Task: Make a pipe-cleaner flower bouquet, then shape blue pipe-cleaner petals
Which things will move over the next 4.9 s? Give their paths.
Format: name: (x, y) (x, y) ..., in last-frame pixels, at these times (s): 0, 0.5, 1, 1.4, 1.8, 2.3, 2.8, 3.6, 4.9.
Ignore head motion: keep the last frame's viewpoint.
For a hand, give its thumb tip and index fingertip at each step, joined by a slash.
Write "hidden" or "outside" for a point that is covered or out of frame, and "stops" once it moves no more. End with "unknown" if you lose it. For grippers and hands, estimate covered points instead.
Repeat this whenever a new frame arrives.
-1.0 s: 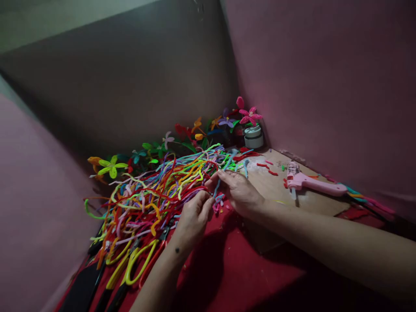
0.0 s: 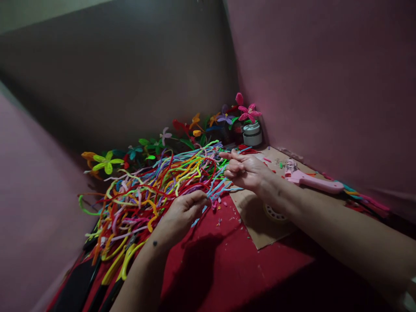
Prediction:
light blue pipe cleaner: (219, 184) (218, 179) (218, 177) (220, 175) (213, 171) (213, 165) (203, 184) (196, 189) (196, 188)
left hand: (209, 203)/(209, 210) (206, 200)/(204, 209) (198, 199)/(196, 209) (197, 200)/(194, 210) (188, 195)/(186, 204) (186, 192)/(188, 196) (201, 188)/(202, 183) (205, 191)/(204, 189) (201, 189)/(202, 194)
right hand: (229, 155)/(224, 153) (238, 142)/(230, 143) (247, 135)/(241, 136) (252, 131)/(248, 130) (251, 130)/(248, 131) (226, 156)/(223, 152) (215, 173)/(214, 172) (208, 194)/(201, 201) (208, 198)/(203, 208)

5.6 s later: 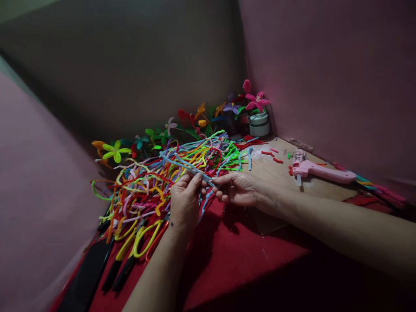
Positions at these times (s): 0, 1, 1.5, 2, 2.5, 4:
light blue pipe cleaner: (201, 175) (202, 175) (202, 176) (203, 179) (205, 179) (209, 177)
left hand: (204, 174)/(203, 179) (205, 174)/(204, 180) (206, 175)/(205, 181) (209, 176)/(207, 184) (209, 178)/(206, 183) (208, 182)/(210, 177)
right hand: (213, 182)/(210, 182) (213, 185)/(211, 185) (213, 182)/(212, 187) (212, 188)/(219, 199) (211, 190)/(213, 195) (215, 185)/(218, 188)

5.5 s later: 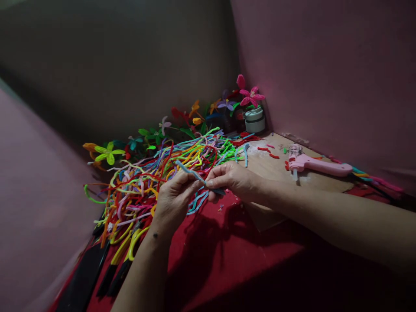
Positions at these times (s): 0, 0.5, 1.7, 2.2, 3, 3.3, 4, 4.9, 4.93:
light blue pipe cleaner: (200, 179) (200, 180) (204, 193) (202, 198) (202, 203) (203, 196) (206, 194) (205, 190) (205, 190)
left hand: (203, 182)/(202, 185) (199, 176)/(197, 185) (203, 190)/(200, 198) (196, 194)/(194, 200) (208, 193)/(205, 198) (209, 185)/(204, 190) (204, 181)/(202, 186) (202, 178)/(201, 190) (202, 178)/(201, 190)
right hand: (206, 185)/(208, 189) (206, 185)/(210, 190) (205, 194)/(207, 202) (208, 203)/(210, 209) (206, 201)/(209, 202) (208, 194)/(209, 197) (206, 196)/(209, 202) stops

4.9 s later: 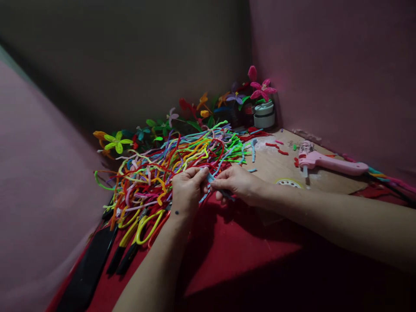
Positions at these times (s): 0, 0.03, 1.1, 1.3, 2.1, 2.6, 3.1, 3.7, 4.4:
light blue pipe cleaner: (211, 181) (212, 181) (210, 179) (209, 180) (211, 179) (212, 180) (212, 181) (218, 182) (219, 172)
left hand: (209, 169)/(208, 181) (209, 170)/(208, 182) (210, 170)/(201, 179) (210, 171)/(199, 178) (211, 172)/(206, 176) (213, 172)/(206, 178) (209, 168)/(208, 172) (215, 170)/(213, 174) (223, 176)/(221, 178)
right hand: (210, 185)/(214, 195) (210, 185)/(216, 196) (214, 178)/(222, 188) (212, 182)/(222, 188) (215, 180)/(221, 186) (214, 178)/(221, 183) (215, 184)/(218, 186) (215, 180)/(219, 182) (217, 167)/(223, 167)

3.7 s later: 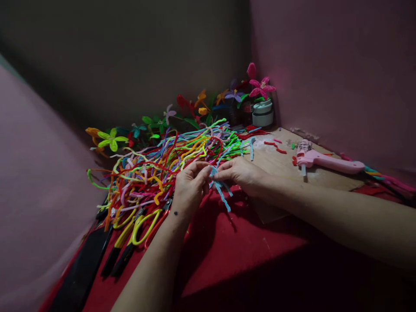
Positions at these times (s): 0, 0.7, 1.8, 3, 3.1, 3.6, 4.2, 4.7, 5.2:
light blue pipe cleaner: (216, 180) (218, 171) (222, 165) (218, 172) (217, 171) (217, 169) (217, 167) (219, 174) (220, 166)
left hand: (214, 169)/(212, 172) (222, 174)/(220, 177) (218, 175)/(222, 166) (215, 179)/(217, 175) (216, 179)/(217, 174) (214, 173)/(206, 167) (220, 176)/(212, 176) (221, 181)/(215, 167) (228, 179)/(214, 163)
right hand: (213, 178)/(218, 181) (216, 165)/(222, 166) (218, 159)/(224, 164) (216, 175)/(219, 182) (217, 174)/(220, 182) (216, 164)/(219, 169) (216, 170)/(222, 177) (218, 176)/(220, 180) (219, 167)/(221, 166)

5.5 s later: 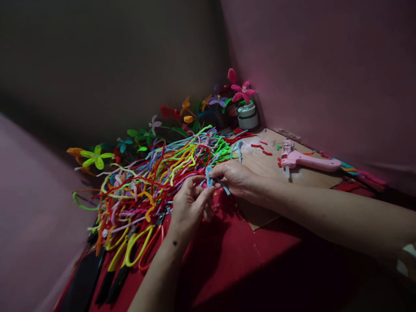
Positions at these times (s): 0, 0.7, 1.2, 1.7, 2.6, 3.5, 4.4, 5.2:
light blue pipe cleaner: (209, 178) (210, 180) (197, 177) (197, 177) (200, 178) (203, 177) (209, 180) (205, 183)
left hand: (215, 187)/(207, 180) (208, 185)/(211, 189) (195, 182)/(196, 188) (203, 184)/(199, 187) (208, 186)/(205, 183) (208, 186)/(206, 184) (209, 186)/(210, 187) (204, 187)/(204, 194)
right hand: (211, 178)/(215, 176) (206, 170)/(209, 174) (200, 188)/(204, 191) (201, 178)/(204, 179) (203, 185)/(207, 190) (202, 178)/(206, 176) (206, 165)/(212, 170) (203, 171)/(208, 178)

